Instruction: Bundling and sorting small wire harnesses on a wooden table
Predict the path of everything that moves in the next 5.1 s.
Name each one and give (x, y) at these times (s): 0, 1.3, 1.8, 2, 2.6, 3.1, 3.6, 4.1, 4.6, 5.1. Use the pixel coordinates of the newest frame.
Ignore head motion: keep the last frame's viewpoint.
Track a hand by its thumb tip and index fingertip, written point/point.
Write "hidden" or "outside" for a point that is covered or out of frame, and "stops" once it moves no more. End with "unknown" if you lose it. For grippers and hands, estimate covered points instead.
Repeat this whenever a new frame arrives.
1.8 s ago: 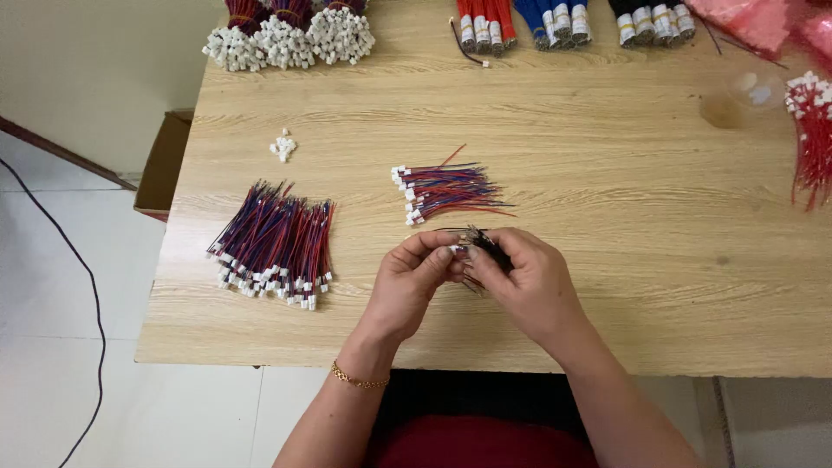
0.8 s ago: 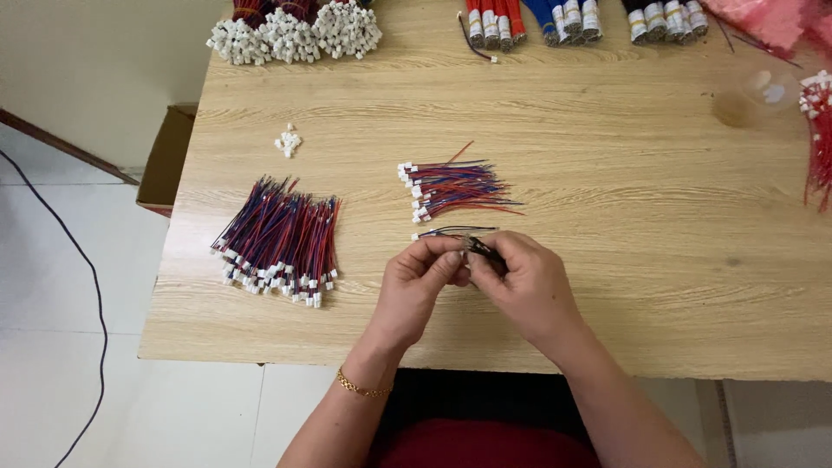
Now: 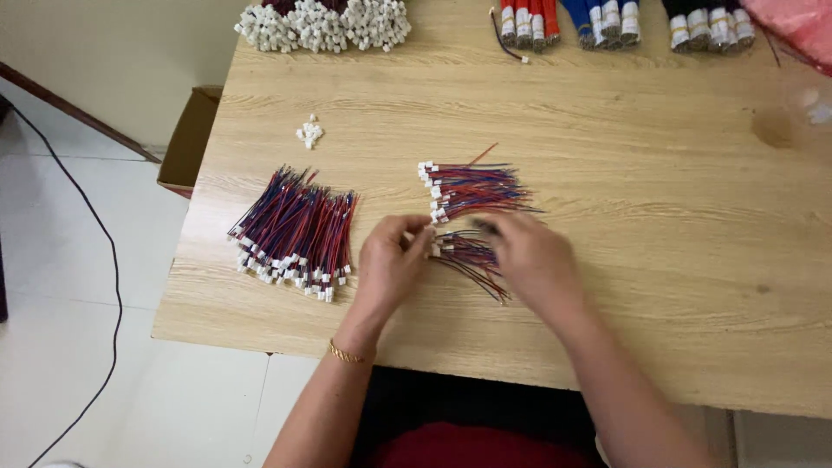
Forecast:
bundle of black wires: (485, 227) (539, 208) (532, 201) (567, 192) (603, 197) (699, 184) (548, 231) (553, 224) (511, 236) (512, 243)
wire harness with white connector: hidden (474, 164) (473, 161) (497, 197) (534, 252) (541, 271) (514, 260) (497, 233) (489, 239) (493, 248)
single black wire: hidden hidden hidden hidden (543, 280) (544, 255) (513, 244) (500, 237) hidden hidden
left hand: (435, 237)/(431, 225) (444, 177)/(445, 168) (457, 173)/(460, 156) (465, 213)/(468, 200) (531, 275)/(534, 260) (524, 280)/(528, 277) (507, 268)/(510, 267) (470, 240)/(492, 223) (473, 239)/(481, 227) (470, 241)/(478, 228)
right hand: (495, 243)/(483, 225) (522, 214)/(520, 222) (517, 206)/(512, 215) (548, 188)/(540, 210) (599, 172)/(583, 177) (733, 154)/(712, 155) (515, 221)/(511, 226) (533, 224)/(526, 234) (495, 237)/(501, 226) (492, 243)/(496, 236)

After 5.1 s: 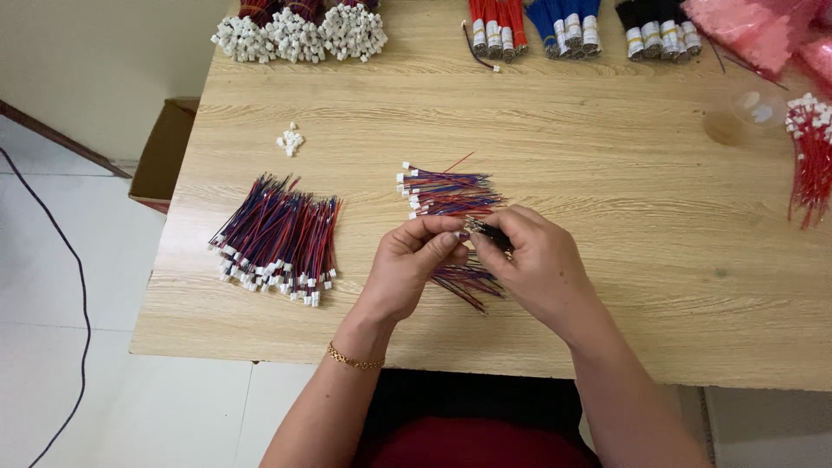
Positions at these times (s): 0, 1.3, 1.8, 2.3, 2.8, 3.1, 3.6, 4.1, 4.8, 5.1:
bundle of black wires: (491, 235) (491, 235) (484, 244) (481, 244) (557, 189) (538, 192) (472, 143) (475, 211) (489, 209) (487, 210)
wire harness with white connector: hidden hidden hidden hidden hidden hidden hidden (446, 163) (466, 191) (472, 210)
left hand: (451, 237)/(458, 224) (451, 244)/(456, 229) (450, 247)/(455, 231) (450, 248)/(454, 236) (430, 249)/(436, 240) (404, 176)/(409, 163) (410, 162)/(412, 166) (403, 155)/(413, 160) (455, 203)/(461, 187) (458, 214)/(461, 199)
right hand: (472, 235)/(476, 229) (467, 235)/(474, 236) (460, 245)/(465, 241) (457, 247)/(458, 243) (544, 189)/(532, 204) (531, 189)/(523, 201) (457, 106)/(455, 150) (461, 208)/(462, 224) (483, 207)/(476, 214) (477, 209)/(472, 214)

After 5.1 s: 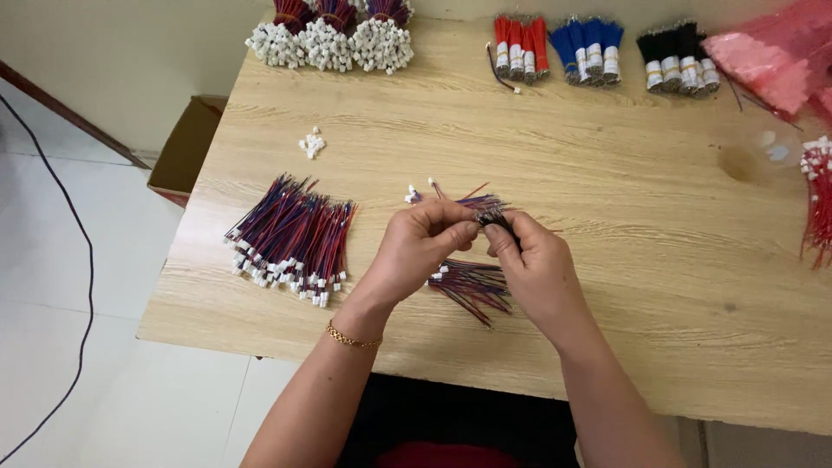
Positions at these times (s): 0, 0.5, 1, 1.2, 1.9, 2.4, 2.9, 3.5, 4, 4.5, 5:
bundle of black wires: (501, 226) (509, 231) (514, 236) (507, 233) (511, 236) (495, 242) (454, 263) (485, 237) (499, 213) (501, 234) (518, 239)
wire harness with white connector: (485, 225) (491, 227) (485, 230) (482, 234) (485, 239) (477, 249) hidden hidden hidden hidden hidden
wire harness with white connector: hidden hidden hidden hidden hidden hidden (443, 199) (446, 194) (468, 197) (515, 216) (484, 231)
left hand: (471, 227)/(475, 213) (470, 225)/(472, 221) (459, 231)/(467, 214) (461, 233)/(471, 216) (465, 238)/(473, 223) (464, 244)/(469, 232) (419, 256)/(425, 241) (435, 184)/(436, 177) (457, 202)/(465, 193) (467, 225)/(473, 219) (456, 226)/(457, 215)
right hand: (491, 224)/(485, 229) (487, 224)/(489, 232) (492, 232)/(497, 236) (491, 232)/(497, 232) (493, 234)/(499, 233) (482, 241)/(487, 237) (454, 270)/(451, 257) (481, 240)/(472, 238) (496, 219)/(486, 226) (481, 229)/(478, 225) (491, 235)/(498, 233)

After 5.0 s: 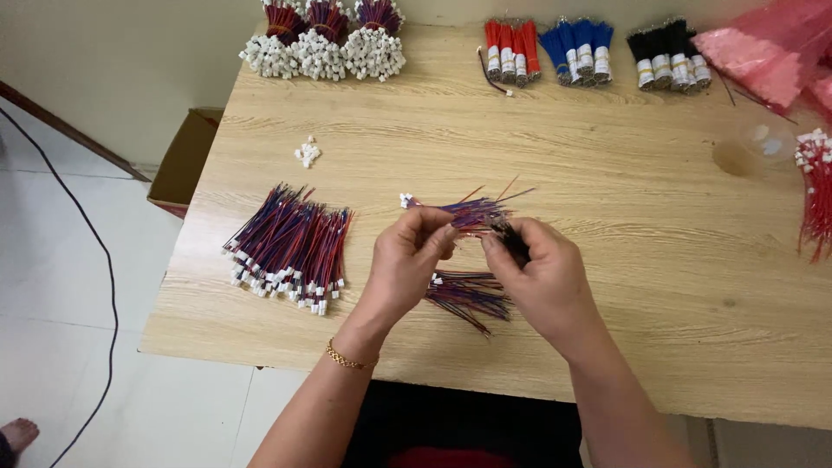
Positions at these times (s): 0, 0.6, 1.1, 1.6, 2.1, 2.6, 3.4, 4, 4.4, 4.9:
bundle of black wires: (512, 242) (493, 244) (493, 239) (486, 246) (576, 206) (540, 216) (497, 226) (499, 234) (498, 238) (490, 239)
wire harness with white connector: (478, 234) (471, 247) (470, 244) (467, 252) hidden hidden hidden hidden hidden hidden
wire harness with white connector: hidden hidden hidden hidden hidden (437, 209) (470, 226) (470, 230) (472, 235) (466, 239)
left hand: (451, 230)/(452, 219) (448, 242)/(455, 234) (447, 242)/(454, 233) (454, 249)/(461, 240) (413, 250)/(417, 233) (406, 201)/(408, 196) (442, 227)/(452, 214) (443, 231)/(453, 219) stops
right hand: (485, 238)/(491, 236) (478, 249)/(479, 237) (476, 247)/(478, 241) (472, 249)/(475, 243) (559, 190)/(543, 197) (517, 215)/(520, 214) (475, 226)/(479, 227) (479, 233)/(480, 238) (474, 239)/(481, 243) (467, 235)/(473, 239)

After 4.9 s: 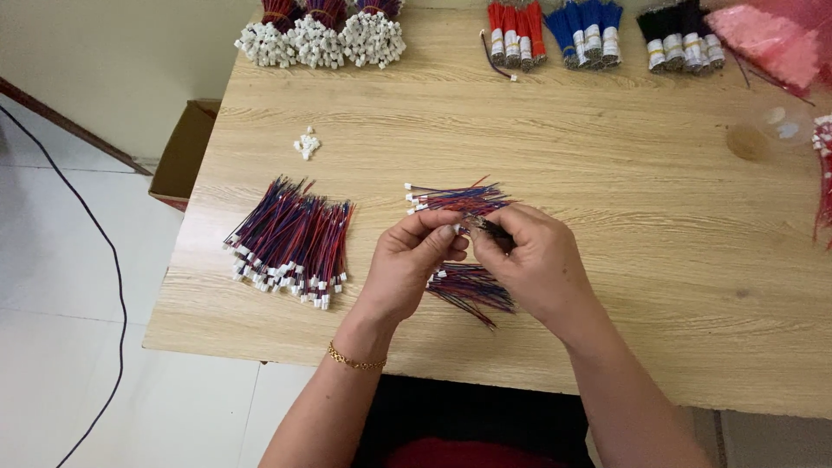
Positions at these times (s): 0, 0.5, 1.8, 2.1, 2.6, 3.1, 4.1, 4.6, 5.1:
bundle of black wires: (494, 233) (483, 240) (491, 217) (489, 225) (505, 224) (492, 228) (530, 209) (516, 214) (514, 222)
wire harness with white connector: hidden hidden (471, 210) (476, 224) (478, 220) (474, 227) (478, 256) hidden hidden
left hand: (449, 229)/(456, 218) (450, 240)/(457, 230) (453, 211)/(459, 204) (460, 224)/(464, 217) (448, 221)/(459, 213) (449, 224)/(458, 219) (444, 253)/(446, 245) (411, 200)/(414, 193) (424, 202)/(437, 194)
right hand: (471, 229)/(476, 233) (464, 239)/(470, 241) (482, 219)/(478, 224) (476, 226)/(470, 227) (481, 224)/(483, 223) (473, 225)/(482, 225) (517, 208)/(499, 217) (504, 217)/(502, 226) (487, 228)/(489, 225)

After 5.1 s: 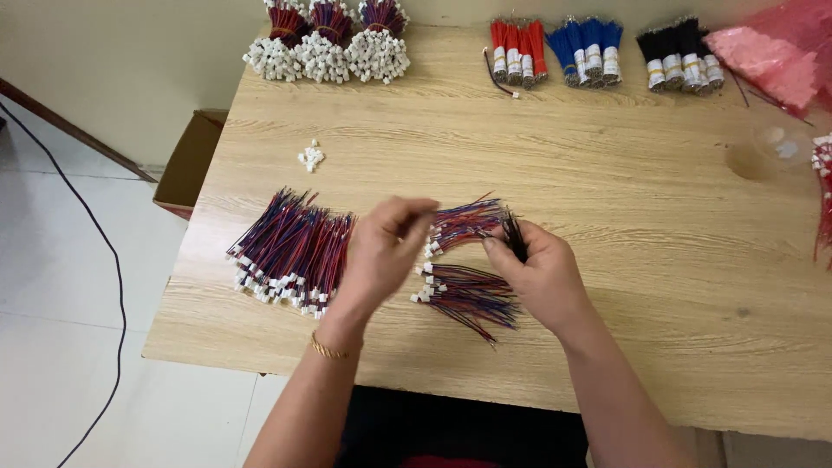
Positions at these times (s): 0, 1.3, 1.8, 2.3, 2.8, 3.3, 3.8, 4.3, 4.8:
bundle of black wires: (515, 238) (500, 248) (496, 246) (486, 253) (539, 219) (505, 234) (497, 245) (504, 245) (505, 245)
wire harness with white connector: (464, 212) (477, 247) (476, 253) (475, 268) hidden hidden hidden hidden hidden
wire harness with white connector: hidden hidden hidden hidden (459, 214) (440, 200) (474, 237) (477, 247) (476, 246)
left hand: (426, 217)/(438, 209) (452, 244)/(461, 235) (453, 248)/(461, 239) (456, 268)/(460, 259) (426, 222)/(423, 206) (411, 214)/(415, 205) (458, 240)/(463, 232) (456, 245)/(465, 234) (453, 245)/(460, 232)
right hand: (487, 244)/(489, 240) (481, 246)/(487, 240) (483, 246)/(488, 245) (474, 253)/(475, 257) (531, 220)/(522, 227) (489, 234)/(490, 245) (483, 245)/(477, 240) (478, 245)/(482, 243) (480, 244)/(483, 245)

